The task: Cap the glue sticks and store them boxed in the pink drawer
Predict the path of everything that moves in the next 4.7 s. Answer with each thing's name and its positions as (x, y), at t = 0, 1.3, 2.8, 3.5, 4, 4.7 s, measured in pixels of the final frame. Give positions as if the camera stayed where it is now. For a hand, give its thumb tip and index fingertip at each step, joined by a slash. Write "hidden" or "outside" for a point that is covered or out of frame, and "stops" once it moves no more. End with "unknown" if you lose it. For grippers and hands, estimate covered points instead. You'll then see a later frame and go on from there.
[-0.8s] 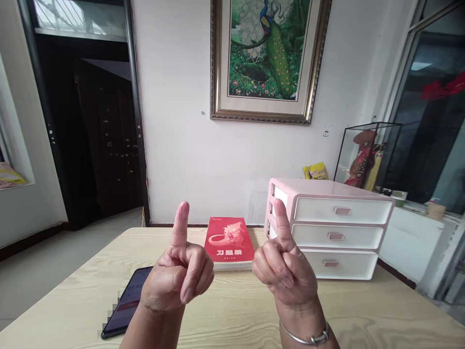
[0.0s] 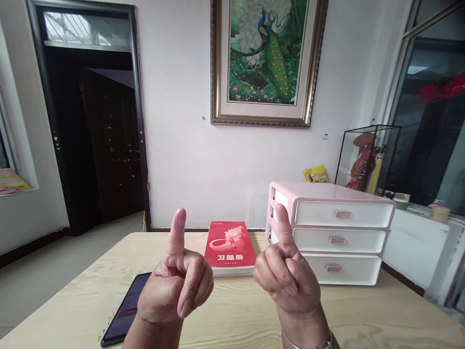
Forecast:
white bottom drawer with pink handle: (334, 269) (334, 269) (334, 269) (334, 269) (333, 270) (347, 287)
left hand: (200, 287)/(182, 211) (194, 246)/(180, 204) (223, 273)/(213, 213) (235, 318)/(236, 329) (234, 315)/(235, 327) (234, 315)/(235, 325)
right hand: (284, 256)/(277, 208) (271, 237)/(273, 203) (264, 250)/(260, 208) (316, 282)/(317, 282) (331, 264)/(325, 270) (340, 277)/(339, 286)

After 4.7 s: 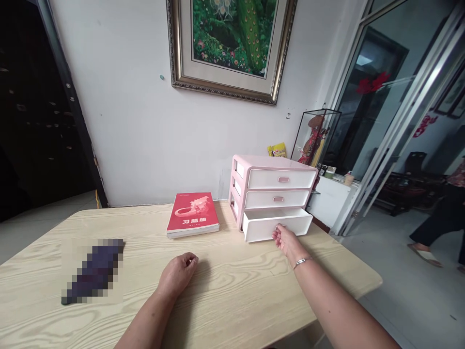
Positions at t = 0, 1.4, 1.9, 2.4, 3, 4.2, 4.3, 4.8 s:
white bottom drawer with pink handle: (278, 228) (288, 242) (288, 242) (288, 242) (288, 242) (275, 223) (274, 221) (272, 220)
clear plastic hinged box: hidden (263, 225) (264, 225) (265, 224) (275, 221) (246, 292) stops
right hand: (276, 223)/(274, 229) (263, 234)/(262, 220) unknown

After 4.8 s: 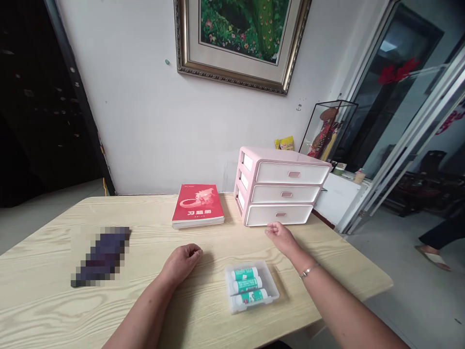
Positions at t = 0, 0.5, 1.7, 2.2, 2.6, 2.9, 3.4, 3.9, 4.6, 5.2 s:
clear plastic hinged box: (251, 286) (238, 277) (230, 260) (231, 260) (231, 260) (232, 260) (229, 271) (225, 274) (224, 279) (224, 279)
green and white glue stick: (246, 285) (246, 285) (246, 285) (246, 285) (246, 285) (246, 285) (246, 285) (222, 284) (215, 283) (172, 256)
left hand: (201, 251)/(201, 257) (216, 265)/(217, 248) (222, 281)/(225, 251) (223, 287)/(226, 252) (221, 286)/(227, 254) (225, 281)/(226, 252) (214, 248)/(217, 249) (212, 250)/(214, 243) (198, 254)/(198, 245) (181, 254)/(182, 249)
right hand: (267, 230)/(267, 226) (253, 294)/(240, 258) (241, 255)/(241, 262) unknown

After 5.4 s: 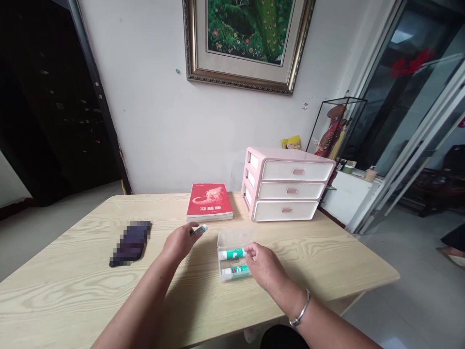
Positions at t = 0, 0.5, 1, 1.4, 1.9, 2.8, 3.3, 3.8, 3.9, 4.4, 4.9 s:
clear plastic hinged box: (235, 261) (235, 261) (235, 261) (235, 261) (235, 261) (235, 261) (272, 246) (285, 242) stops
green and white glue stick: (197, 232) (212, 227) stops
green and white glue stick: (234, 254) (232, 254) (233, 253) (209, 250) (210, 236) stops
green and white glue stick: (237, 270) (237, 270) (237, 270) (237, 270) (232, 272) (219, 260) (201, 244) (220, 229) (220, 229) (211, 234) (216, 240)
small white glue cap: hidden hidden hidden hidden hidden hidden hidden hidden hidden (207, 227) (221, 238)
left hand: (202, 230)/(198, 228) (209, 230)/(213, 224) (215, 246)/(218, 239) (208, 255)/(211, 246) (207, 239)/(212, 234) (217, 266)/(221, 255) (205, 247)/(204, 241) (225, 234)/(220, 231) (224, 234)/(219, 232) (216, 228)/(216, 229) (221, 245)/(222, 235)
right hand: (249, 254)/(244, 251) (244, 255)/(240, 251) (240, 246)/(245, 246) (240, 251)/(238, 245) (238, 275)/(233, 270) (236, 268)/(234, 249) (282, 256)/(274, 260) (249, 235)/(245, 226) (234, 227)/(231, 220) (217, 228)/(211, 236) (223, 225)/(218, 233)

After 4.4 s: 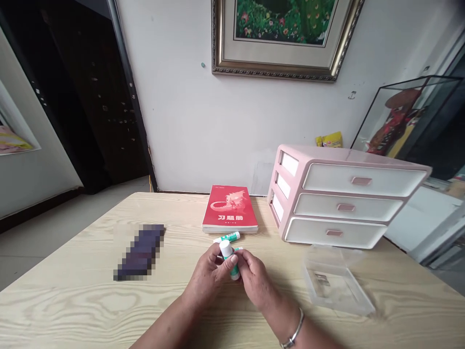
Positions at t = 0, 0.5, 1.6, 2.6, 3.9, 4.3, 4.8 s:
green and white glue stick: (228, 238) (228, 238) (228, 238) (228, 238) (228, 238) (228, 238) (243, 267)
green and white glue stick: (230, 262) (238, 272) (242, 286) (231, 248) (221, 244) (233, 245) (236, 247)
small white glue cap: (226, 248) (245, 268) hidden hidden hidden hidden (271, 250)
left hand: (238, 255)/(238, 253) (243, 276)/(245, 260) (251, 288)/(247, 292) (233, 249)/(231, 245) (213, 249)/(217, 240) (222, 243)/(225, 233) (240, 272)/(244, 265)
right hand: (239, 252)/(230, 259) (247, 250)/(240, 258) (249, 259)/(239, 260) (261, 241)/(255, 244) (247, 251)/(247, 257) (252, 247)/(250, 254) (268, 251)/(269, 247)

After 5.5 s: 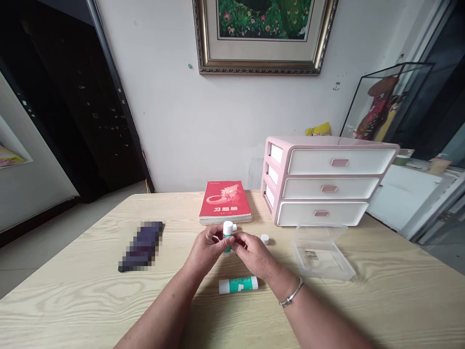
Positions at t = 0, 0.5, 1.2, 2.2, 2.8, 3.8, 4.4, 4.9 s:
green and white glue stick: (228, 238) (237, 247) (231, 243) (229, 237) (226, 234) stops
green and white glue stick: (238, 285) (238, 285) (238, 285) (238, 285) (242, 281) (240, 246) (239, 252) (236, 258)
small white glue cap: (228, 227) (242, 243) (262, 232) (261, 244) hidden hidden hidden hidden
left hand: (234, 237)/(231, 231) (242, 251)/(244, 238) (237, 241)/(236, 249) (228, 241)/(233, 233) (241, 292)/(241, 281) (242, 253)/(244, 241) (248, 252)/(242, 265) (240, 247)/(244, 263)
right hand: (233, 241)/(227, 239) (242, 228)/(239, 241) (264, 222)/(258, 222) (264, 247)/(256, 244) (256, 236)/(250, 235) (244, 230)/(241, 239) (246, 238)/(237, 240) (257, 232)/(249, 233)

